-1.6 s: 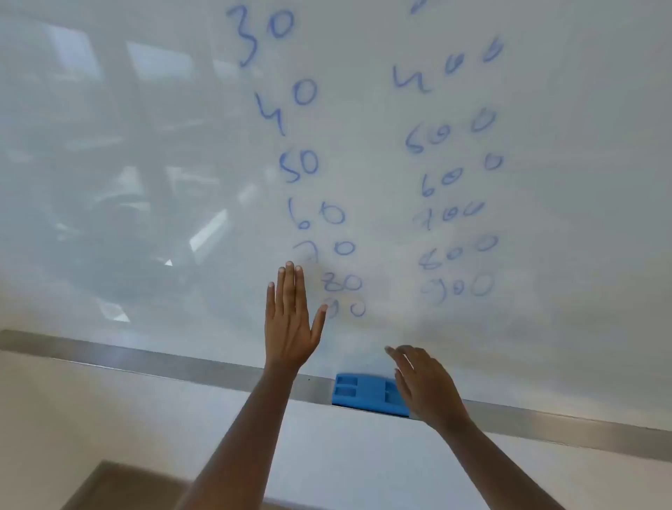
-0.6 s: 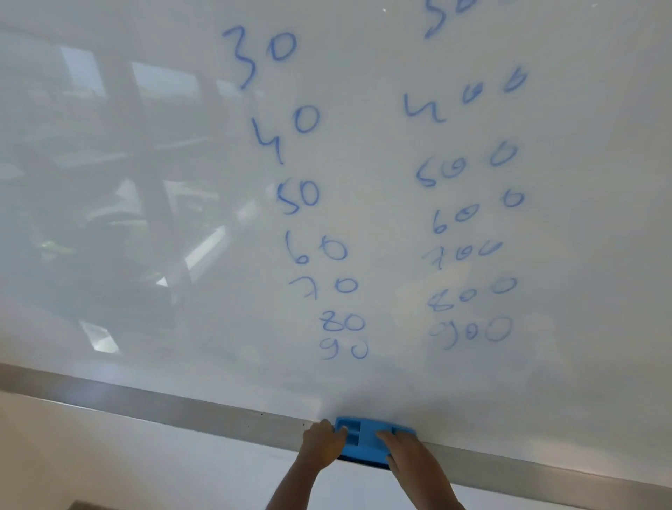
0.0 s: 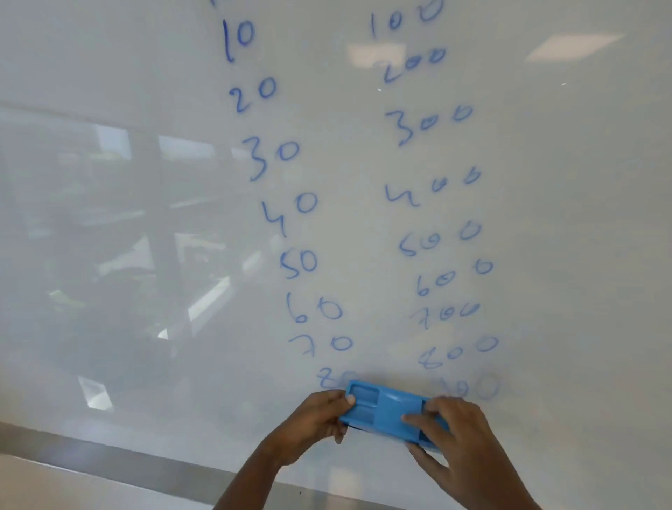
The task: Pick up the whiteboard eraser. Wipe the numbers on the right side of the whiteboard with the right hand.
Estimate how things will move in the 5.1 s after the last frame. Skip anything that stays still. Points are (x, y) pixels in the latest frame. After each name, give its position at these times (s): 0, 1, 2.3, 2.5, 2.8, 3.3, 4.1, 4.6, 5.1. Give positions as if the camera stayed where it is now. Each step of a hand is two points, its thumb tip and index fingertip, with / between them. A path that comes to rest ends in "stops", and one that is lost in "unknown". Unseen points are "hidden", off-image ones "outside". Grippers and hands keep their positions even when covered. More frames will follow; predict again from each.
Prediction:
blue whiteboard eraser: (395, 414) outside outside outside (336, 73) outside outside (464, 39) (421, 209)
left hand: (356, 398)/(365, 410) (230, 120)/(190, 78) (203, 112)/(175, 73) (207, 113)/(178, 74) (207, 115)/(178, 76) (210, 116)/(180, 78) (228, 176)/(207, 143) stops
right hand: (411, 426)/(403, 414) outside outside outside (363, 106)/(336, 64) outside (485, 20)/outside (476, 69)/(475, 22) (432, 230)/(420, 208)

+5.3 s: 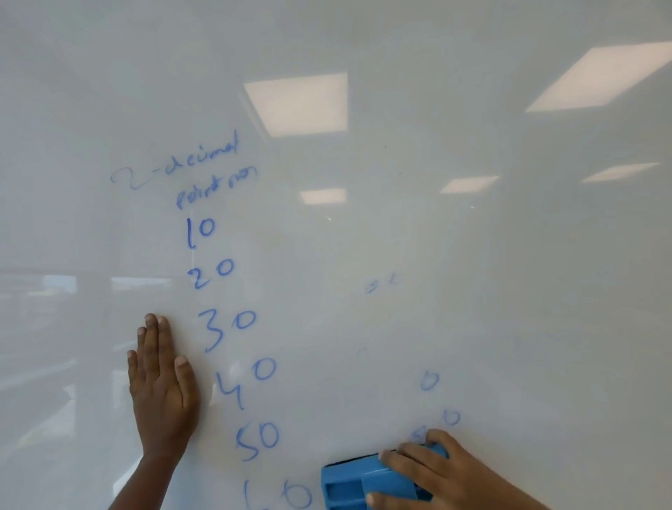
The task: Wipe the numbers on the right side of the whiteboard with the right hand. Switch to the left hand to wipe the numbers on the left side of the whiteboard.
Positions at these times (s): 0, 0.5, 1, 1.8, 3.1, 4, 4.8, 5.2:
blue whiteboard eraser: (378, 482) (426, 207) (400, 455) outside (511, 418) (534, 496) (473, 380) outside
left hand: (180, 354)/(162, 318) (181, 355)/(161, 319) (179, 355)/(161, 319) (182, 366)/(165, 329) (218, 474)/(191, 436) (218, 476)/(190, 438) (216, 475)/(191, 436) (256, 435)/(230, 395)
right hand: (396, 502)/(381, 487) (422, 235)/(437, 192) (427, 442)/(396, 439) outside (511, 445)/(532, 413) outside/(553, 497) (476, 410)/(489, 379) (455, 500)/(419, 509)

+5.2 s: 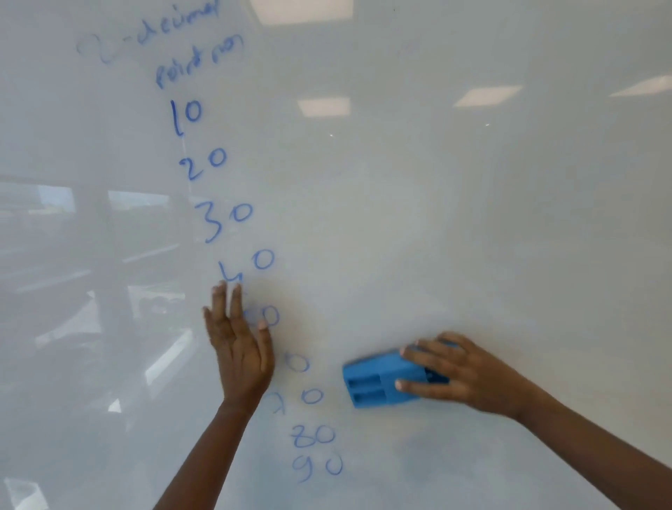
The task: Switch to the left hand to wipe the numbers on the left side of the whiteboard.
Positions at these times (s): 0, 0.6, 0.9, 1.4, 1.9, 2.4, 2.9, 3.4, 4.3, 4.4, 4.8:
blue whiteboard eraser: (393, 376) (359, 200) (254, 54) (86, 65) (290, 36) (116, 55) (164, 6) (174, 9) outside outside (148, 3)
left hand: (258, 313)/(233, 281) (349, 211)/(337, 167) (252, 87)/(219, 25) (116, 68)/(42, 71) (295, 70)/outside (143, 69)/(65, 51) (187, 32)/outside (197, 29)/outside (242, 11)/outside (283, 15)/outside (163, 39)/outside
right hand: (430, 364)/(398, 371) (368, 217)/(356, 183) (412, 142)/(415, 97) (420, 144)/(416, 107) (421, 145)/(417, 107) (412, 145)/(419, 101) (405, 150)/(424, 102) stops

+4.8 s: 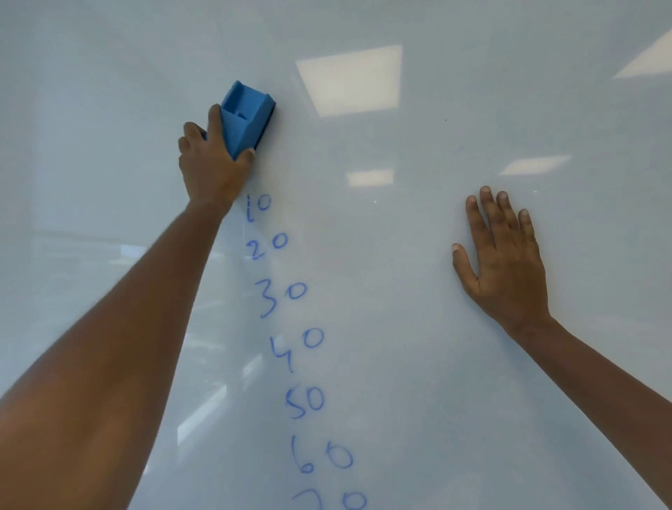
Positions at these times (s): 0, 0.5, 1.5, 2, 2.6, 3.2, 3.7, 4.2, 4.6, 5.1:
blue whiteboard eraser: (240, 124) (326, 302) (273, 267) (310, 361) (268, 222) (311, 381) outside (326, 383) outside (340, 432)
left hand: (248, 148)/(212, 106) (319, 309)/(330, 269) (264, 290)/(253, 245) (295, 368)/(307, 327) (267, 249)/(247, 204) (289, 390)/(299, 345) outside/(330, 486) (317, 409)/(306, 357) outside (336, 445)/(326, 396)

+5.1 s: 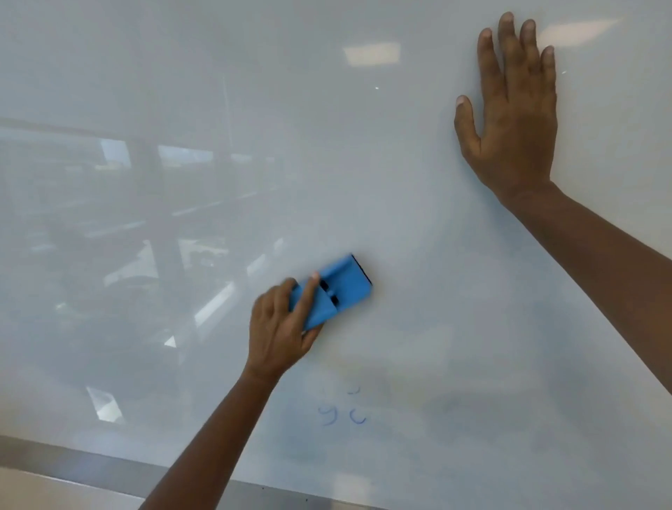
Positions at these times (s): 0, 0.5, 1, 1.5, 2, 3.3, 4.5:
blue whiteboard eraser: (326, 294) (332, 443) (320, 362) (330, 397) (327, 406) (332, 134) outside
left hand: (322, 305)/(311, 264) (309, 441)/(348, 438) (300, 358)/(322, 335) (313, 382)/(347, 390) (300, 393)/(341, 389) (334, 157)/(325, 99) outside
right hand: (471, 88)/(499, 23) (471, 91)/(498, 25) (471, 93)/(498, 29) (469, 93)/(496, 31) (468, 96)/(495, 32) (468, 99)/(494, 38) (467, 100)/(490, 40)

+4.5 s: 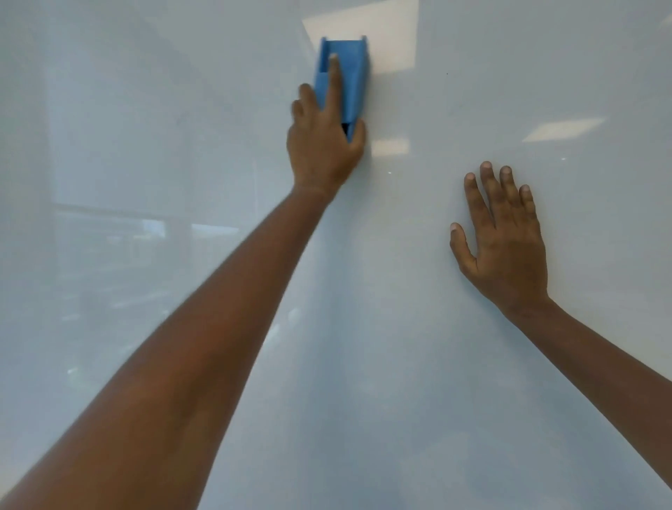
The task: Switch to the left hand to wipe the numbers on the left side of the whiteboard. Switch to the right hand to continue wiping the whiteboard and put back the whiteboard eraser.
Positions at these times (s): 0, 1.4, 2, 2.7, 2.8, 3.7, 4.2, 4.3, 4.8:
blue whiteboard eraser: (341, 87) (378, 120) (139, 253) (412, 170) (388, 166) (282, 232) (351, 213) (346, 211) (304, 121)
left hand: (354, 114)/(325, 52) (378, 152)/(369, 87) (152, 245)/(103, 245) (411, 207)/(403, 149) (388, 204)/(379, 146) (312, 249)/(266, 214) (346, 216)/(331, 182) (344, 217)/(332, 180) (312, 235)/(299, 201)
right hand: (461, 218)/(476, 173) (462, 218)/(479, 172) (461, 219)/(478, 173) (461, 219)/(478, 173) (461, 219)/(477, 174) (461, 219)/(476, 174) (351, 290)/(361, 224) (347, 275)/(361, 218) (317, 148)/(297, 98)

